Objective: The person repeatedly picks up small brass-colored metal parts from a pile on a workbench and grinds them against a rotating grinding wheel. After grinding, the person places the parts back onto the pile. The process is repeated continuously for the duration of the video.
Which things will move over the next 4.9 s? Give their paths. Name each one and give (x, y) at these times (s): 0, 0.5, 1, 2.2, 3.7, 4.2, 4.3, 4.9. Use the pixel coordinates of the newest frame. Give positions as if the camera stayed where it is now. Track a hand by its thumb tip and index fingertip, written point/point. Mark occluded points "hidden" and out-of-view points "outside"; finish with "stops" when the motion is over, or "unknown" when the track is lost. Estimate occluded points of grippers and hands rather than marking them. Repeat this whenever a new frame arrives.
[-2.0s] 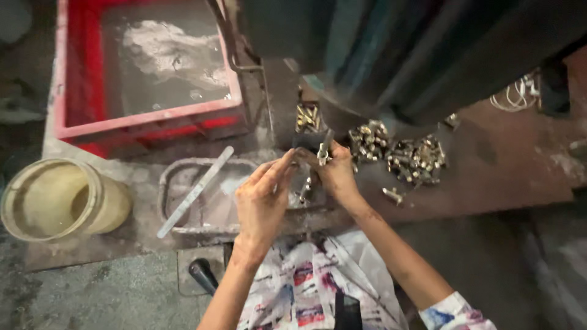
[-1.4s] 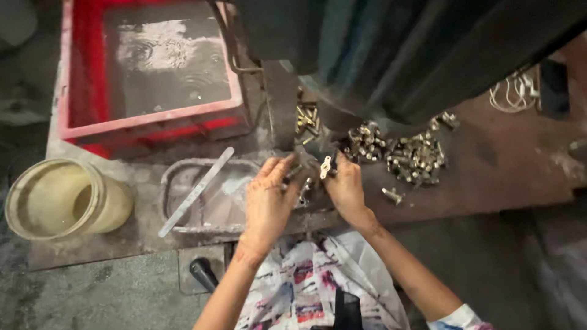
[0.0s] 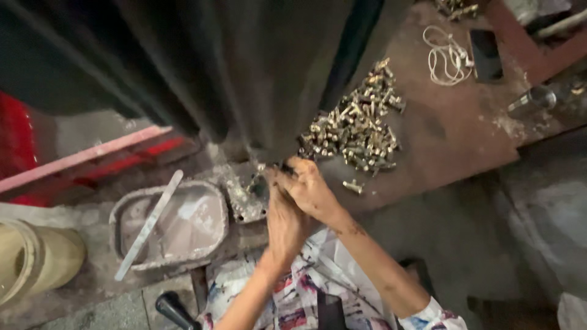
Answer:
black holder tool: (283, 169) (281, 159) (271, 154) (280, 152) (265, 157) (266, 157) (269, 156) (276, 156)
brass valve body: (261, 169) (264, 165) (266, 161) (270, 156) (254, 165) (259, 164) (260, 163) (261, 160)
small brass plug: hidden hidden (299, 199) hidden hidden (232, 202) (225, 202) hidden
left hand: (300, 198)/(283, 177) (320, 171)/(320, 159) (292, 214)/(293, 203) (277, 248)/(277, 236) (247, 219)/(243, 210) (241, 198)/(235, 183) (233, 210)/(223, 195) (229, 197)/(219, 173)
right hand: (269, 173)/(266, 172) (275, 177)/(274, 163) (278, 171)/(269, 168) (277, 170)/(272, 165) (268, 175)/(258, 167) (268, 173)/(261, 168) (271, 171)/(263, 167) (276, 176)/(266, 163)

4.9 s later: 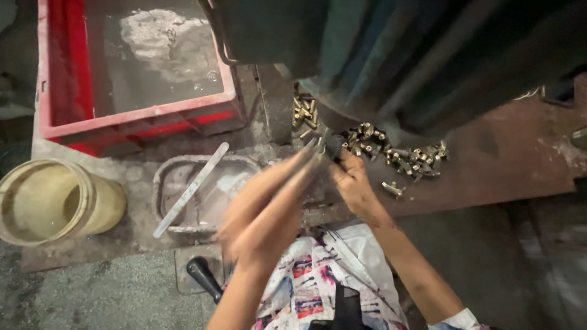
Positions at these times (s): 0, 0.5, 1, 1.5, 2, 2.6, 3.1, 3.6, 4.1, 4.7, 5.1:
black holder tool: (331, 146) (322, 220) (320, 172) (326, 158) (332, 141) (332, 138) (333, 140) (331, 139) (328, 140) stops
brass valve body: (321, 147) (310, 216) hidden hidden hidden hidden hidden hidden hidden hidden hidden
brass valve body: (309, 183) (309, 183) (305, 177) (317, 153) (320, 148) stops
small brass plug: hidden hidden hidden hidden hidden (350, 176) (339, 176) (305, 187) (257, 202) (273, 188) (283, 180)
left hand: (309, 176)/(312, 151) (304, 223)/(310, 209) (312, 193)/(306, 167) (334, 194)/(336, 182) (356, 216)/(360, 205) (301, 203)/(311, 177) (347, 204)/(351, 195) (242, 218)/(247, 199) (250, 208)/(253, 203) (298, 206)/(290, 198) (292, 180)/(291, 169)
right hand: (327, 165)/(319, 150) (330, 239)/(322, 224) (319, 182)/(317, 166) (328, 172)/(323, 165) (327, 156)/(318, 148) (332, 154)/(322, 150) (325, 158)/(316, 149) (326, 157)/(319, 151) (325, 154)/(319, 145) (323, 158)/(317, 148) (324, 157)/(318, 153)

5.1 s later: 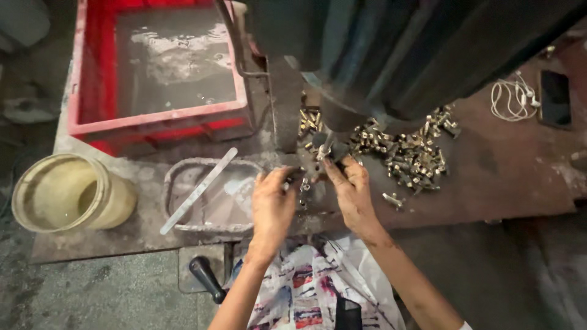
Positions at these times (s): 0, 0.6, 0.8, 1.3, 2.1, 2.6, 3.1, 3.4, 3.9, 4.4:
black holder tool: (328, 147) (330, 148) (331, 148) (318, 204) (337, 152) (334, 148) (330, 144) (334, 139) (332, 155) (334, 142)
brass valve body: (324, 151) (324, 153) (325, 152) (308, 209) hidden hidden hidden hidden hidden hidden
brass valve body: (305, 187) (305, 187) (305, 187) (305, 187) (327, 149) (314, 161) (323, 150) (324, 144) (319, 153) (329, 147)
small brass plug: (287, 182) (282, 184) (290, 147) hidden hidden hidden hidden hidden hidden hidden
left hand: (295, 184)/(295, 173) (294, 196)/(284, 175) (298, 174)/(276, 150) (306, 213)/(311, 203) (321, 166)/(320, 145) (361, 187)/(363, 176) (331, 207)/(344, 187) (303, 205)/(309, 185) (350, 229)/(351, 222) (245, 222)/(253, 208)
right hand: (327, 162)/(321, 158) (327, 163)/(319, 159) (330, 165)/(324, 154) (328, 222)/(334, 215) (331, 164)/(327, 149) (335, 163)/(352, 151) (334, 159)/(327, 159) (333, 157)/(321, 152) (326, 155)/(323, 143) (330, 159)/(322, 148)

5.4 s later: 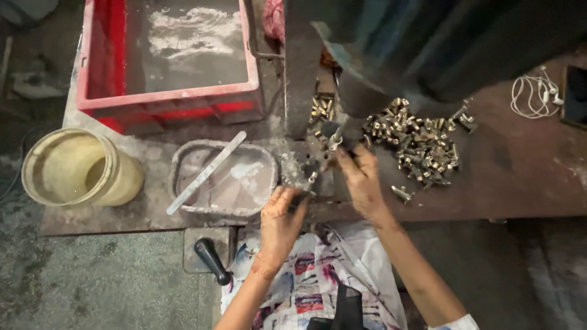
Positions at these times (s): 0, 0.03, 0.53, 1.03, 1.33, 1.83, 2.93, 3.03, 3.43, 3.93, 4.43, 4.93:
black holder tool: (338, 136) (339, 136) (342, 135) (342, 136) (336, 158) (326, 193) (322, 143) (324, 141) (332, 134) (346, 122) stops
brass valve body: (335, 138) (334, 140) (337, 141) (336, 141) (330, 153) (304, 212) hidden hidden hidden hidden hidden hidden
brass valve body: (313, 177) (313, 177) (313, 177) (313, 177) (313, 177) (313, 177) (325, 145) (326, 143) (333, 136) (343, 125) (338, 130) (337, 128)
left hand: (305, 200)/(302, 193) (306, 200)/(302, 193) (311, 169)/(312, 155) (304, 181)/(294, 156) (314, 174)/(333, 147) (295, 214)/(302, 204) (369, 157)/(378, 143) (368, 163)/(379, 151) (342, 203)/(345, 195) (322, 192)/(333, 166) (328, 199)/(350, 176) (331, 194)/(354, 177)
right hand: (340, 149)/(332, 143) (340, 150)/(332, 142) (342, 150)/(335, 139) (341, 152)/(333, 145) (334, 169)/(329, 155) (339, 207)/(334, 190) (357, 161)/(348, 153) (357, 160)/(349, 155) (346, 142)/(347, 151) (353, 138)/(341, 135) (348, 142)/(337, 141) (349, 141)/(336, 134)

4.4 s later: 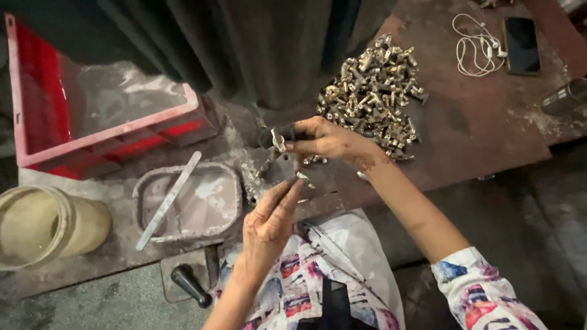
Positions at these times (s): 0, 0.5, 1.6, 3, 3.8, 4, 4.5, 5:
black holder tool: (281, 137) (281, 132) (288, 147) (277, 140) (285, 142) (283, 145) (292, 169) (283, 176)
brass valve body: (278, 140) (277, 139) (275, 147) (265, 146) (276, 148) (275, 151) (284, 170) hidden
small brass plug: (302, 177) (298, 174) hidden hidden (241, 184) (240, 194) hidden hidden
left hand: (285, 209)/(297, 184) (288, 204)/(303, 184) (315, 215)/(317, 206) (260, 209)/(255, 200) (244, 198)/(238, 179) (249, 205)/(237, 185) (250, 189)/(259, 167) (179, 192)/(170, 174)
right hand: (290, 151)/(282, 151) (291, 149)/(279, 144) (284, 151)/(285, 143) (278, 155)/(269, 149) (283, 159)/(276, 152) (287, 161)/(278, 155) (294, 183)/(289, 177) (301, 196)/(285, 187)

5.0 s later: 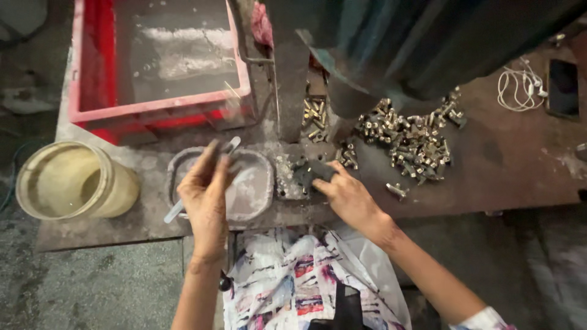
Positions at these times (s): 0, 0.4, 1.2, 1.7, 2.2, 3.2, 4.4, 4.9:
black holder tool: (316, 172) (335, 155) (339, 148) (330, 135) (332, 146) (331, 132) (330, 134) (330, 137)
brass valve body: (317, 162) (326, 150) (324, 141) (322, 135) (323, 144) (327, 136) (327, 139) (325, 142)
small brass plug: hidden hidden hidden hidden hidden (270, 198) (289, 173) (284, 155)
left hand: (227, 170)/(220, 151) (325, 168)/(321, 147) (352, 199)/(357, 177) (333, 194)/(333, 175) (350, 236)/(347, 231) (258, 210)/(261, 202) (299, 178)/(298, 162) (290, 180)/(274, 151)
right hand: (331, 194)/(317, 183) (328, 169)/(323, 158) (324, 159)/(323, 146) (326, 148)/(319, 138) (327, 154)/(321, 151) (327, 149)/(320, 141) (327, 153)/(321, 145) (327, 155)/(320, 146)

